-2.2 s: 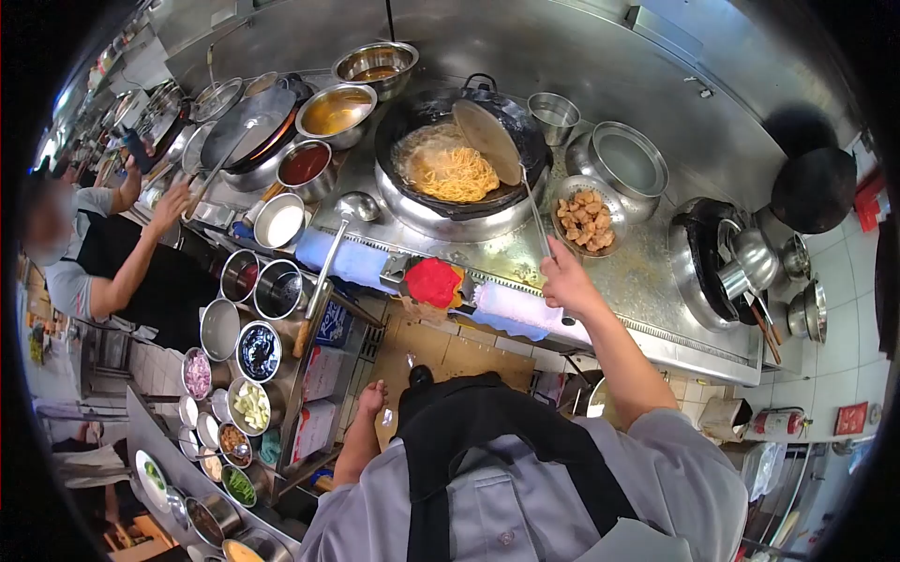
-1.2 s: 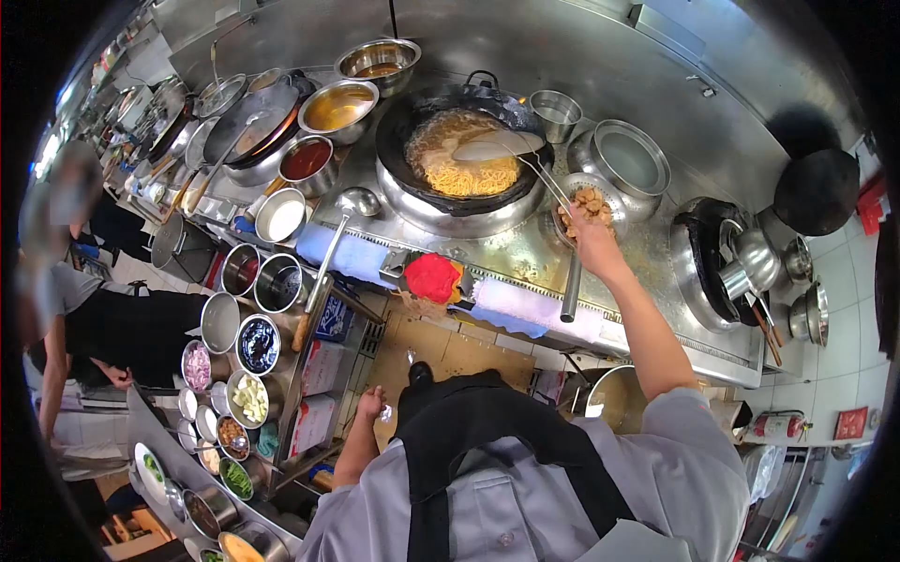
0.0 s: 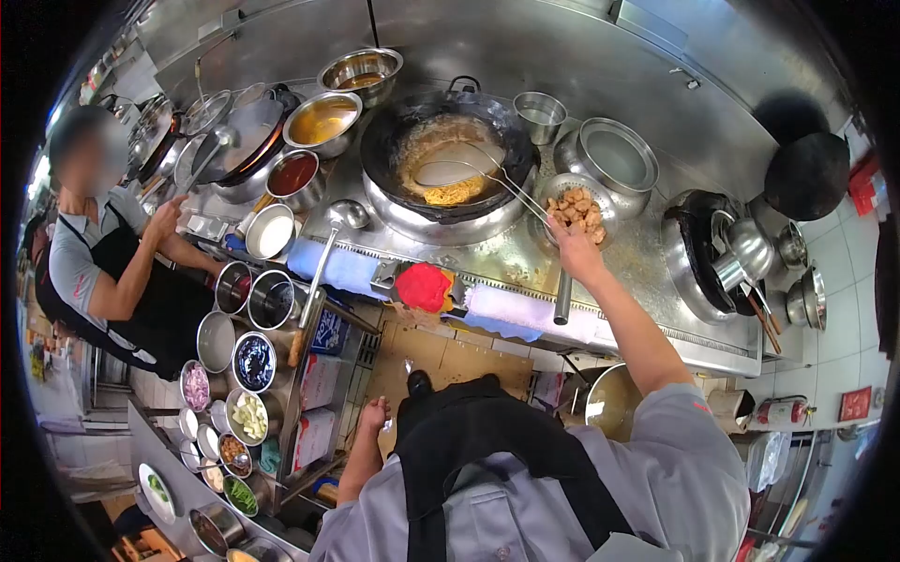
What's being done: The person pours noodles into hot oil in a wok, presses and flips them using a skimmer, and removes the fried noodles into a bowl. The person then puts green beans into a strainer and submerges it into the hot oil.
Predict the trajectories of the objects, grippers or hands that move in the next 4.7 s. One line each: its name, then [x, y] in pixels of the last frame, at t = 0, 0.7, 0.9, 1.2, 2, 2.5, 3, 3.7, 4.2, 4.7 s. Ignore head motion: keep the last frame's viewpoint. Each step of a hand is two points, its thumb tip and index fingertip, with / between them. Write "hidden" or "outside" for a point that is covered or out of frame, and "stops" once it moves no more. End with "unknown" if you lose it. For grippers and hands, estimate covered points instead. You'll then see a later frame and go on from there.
wire mesh skimmer: [453, 164] [457, 183] [457, 152] [482, 150] [499, 92] [458, 148] [442, 155] [608, 171] [612, 163] [488, 126]
bunch of yellow noodles: [453, 184] [457, 185] [454, 182] [427, 182] [441, 143] [414, 156] [406, 154] [615, 167] [611, 156] [480, 124]
left hand: [383, 396]/[387, 401] [380, 385]/[383, 391] [379, 387]/[382, 394] [375, 385]/[379, 390] [373, 390]/[377, 398] [366, 403]/[370, 409] [366, 402]/[370, 408] [393, 346]/[394, 355] [384, 370]/[384, 380] [366, 382]/[371, 388]
right hand: [568, 246]/[551, 218] [515, 300]/[514, 269] [533, 238]/[527, 215] [642, 208]/[628, 184] [572, 177]/[568, 165] [504, 217]/[505, 207] [490, 225]/[493, 216] [639, 280]/[639, 268] [646, 281]/[642, 270] [554, 217]/[548, 209]

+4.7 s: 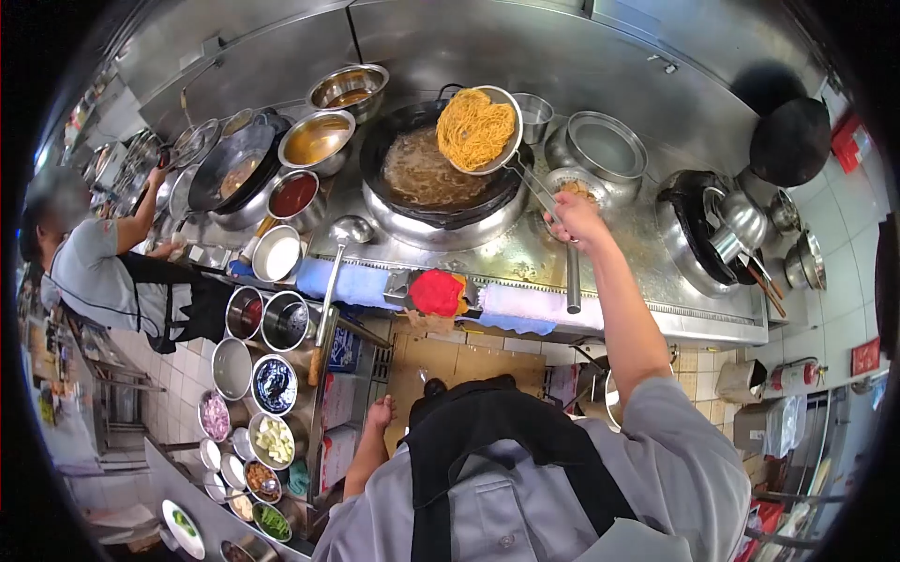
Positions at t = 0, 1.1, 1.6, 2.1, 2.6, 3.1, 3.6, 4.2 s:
wire mesh skimmer: [481, 131] [434, 148] [434, 148] [434, 148] [432, 137] [466, 95] [503, 110] [430, 153]
bunch of yellow noodles: [474, 129] [435, 153] [435, 153] [435, 153] [435, 153] [435, 153] [435, 153] [411, 148]
left hand: [388, 394]/[393, 399] [397, 395]/[400, 401] [403, 352]/[398, 350] [436, 358]/[433, 361] [438, 481]/[440, 482] [421, 435]/[420, 434] [424, 407]/[423, 410] [386, 393]/[387, 398]
right hand: [559, 210]/[552, 203] [523, 348]/[513, 362] [554, 389]/[554, 395] [547, 325]/[534, 329] [477, 187]/[468, 199] [553, 176]/[548, 174] [562, 187]/[560, 174] [459, 213]/[462, 205]

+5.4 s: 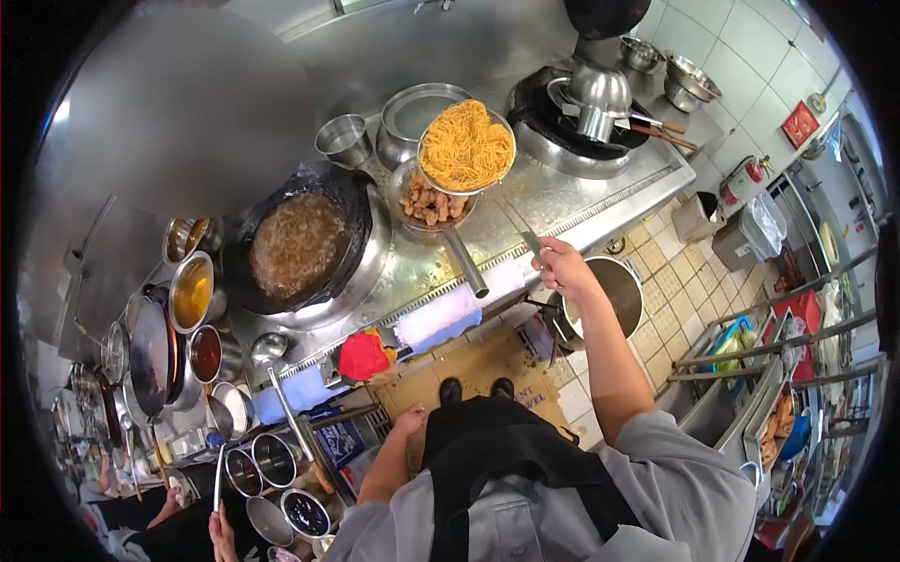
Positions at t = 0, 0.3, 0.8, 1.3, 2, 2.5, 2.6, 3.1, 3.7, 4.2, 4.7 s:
wire mesh skimmer: [467, 150] [442, 164] [451, 167] [734, 411] [756, 536] [795, 471] [764, 394] [555, 119] [498, 99] [461, 118] [485, 134]
bunch of yellow noodles: [465, 146] [440, 162] [459, 164] [731, 391] [734, 500] stops
perforated steel strainer: [433, 197] [433, 197] [433, 197] [433, 197] [433, 197] [433, 197] [433, 197] [433, 196] [417, 170] [270, 224] [248, 236]
fried meat pieces: [432, 201] [432, 201] [432, 201] [432, 201] [432, 201] [432, 201] [432, 201] [433, 196] [419, 173] [270, 229] [286, 242]
left hand: [424, 413]/[424, 414] [425, 380]/[416, 366] [433, 389]/[434, 383] [477, 384]/[478, 377] [492, 392]/[489, 388] [498, 382]/[491, 386] [515, 361]/[521, 362] [456, 265]/[475, 276] [440, 277]/[450, 270] [298, 300]/[295, 308] [265, 316]/[261, 320]
right hand: [542, 254]/[534, 245] [498, 271]/[493, 260] [496, 309]/[493, 300] [654, 522]/[663, 508] outside [698, 541]/[708, 534] [687, 499]/[693, 494] [601, 250]/[603, 234] [565, 183]/[559, 174] [549, 204]/[544, 194] [569, 221]/[564, 213]

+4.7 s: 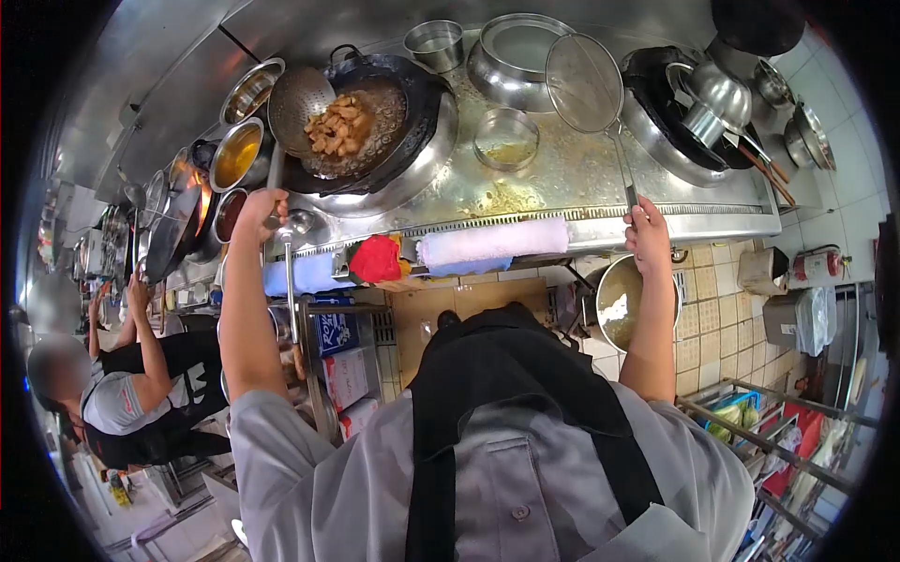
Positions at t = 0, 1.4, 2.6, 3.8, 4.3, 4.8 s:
wire mesh skimmer: [584, 83] [380, 59] [376, 100] [396, 41] [363, 17] [366, 21]
perforated steel strainer: [302, 112] [500, 125] stops
fried meat pieces: [337, 126] [335, 136] [324, 145] stops
left hand: [287, 194]/[282, 197] [498, 276]/[511, 283] [390, 433]/[393, 432] outside/[485, 558] outside outside
right hand: [636, 208]/[634, 197] [461, 96]/[453, 88] [414, 174]/[413, 167] [440, 106]/[451, 101] [422, 93]/[423, 92] [444, 105]/[436, 112]

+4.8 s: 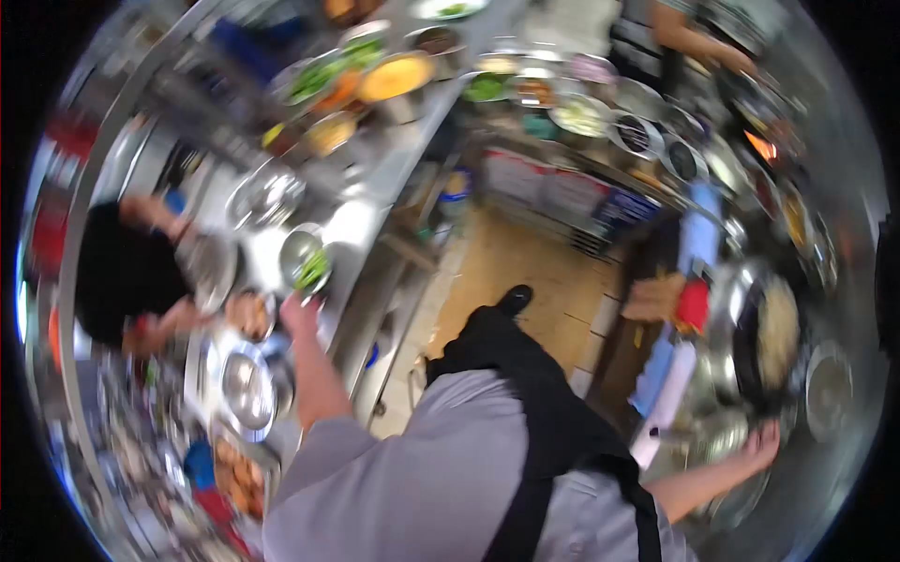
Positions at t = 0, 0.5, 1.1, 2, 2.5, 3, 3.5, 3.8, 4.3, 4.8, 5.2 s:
wire mesh skimmer: [827, 392] [776, 471] [709, 482] [782, 351] stops
small steel bowl: [305, 259] [630, 274] [759, 480] [542, 230] [324, 264] hidden hidden hidden hidden hidden hidden
bunch of green beans: [311, 268] [599, 261] [715, 485] [783, 344] [783, 344] [783, 344] [783, 344] [783, 344] [784, 342] [777, 351] [779, 355]
left hand: [314, 300]/[301, 290] [575, 261]/[577, 252] [739, 456]/[741, 451] [495, 224]/[499, 229] [328, 262]/[339, 262] [522, 262]/[516, 271] [589, 293]/[585, 287] [551, 288]/[542, 286] [754, 350]/[751, 358] [756, 355]/[757, 358] [761, 331]/[742, 345]
right hand: [774, 430]/[772, 421] [712, 495]/[716, 493] [626, 527]/[635, 523] [747, 371]/[740, 358] [592, 361]/[585, 360] [616, 373]/[612, 372] [525, 452]/[523, 449] [465, 390]/[465, 392] [449, 421]/[446, 418] [453, 426]/[451, 422] [455, 415]/[452, 410]

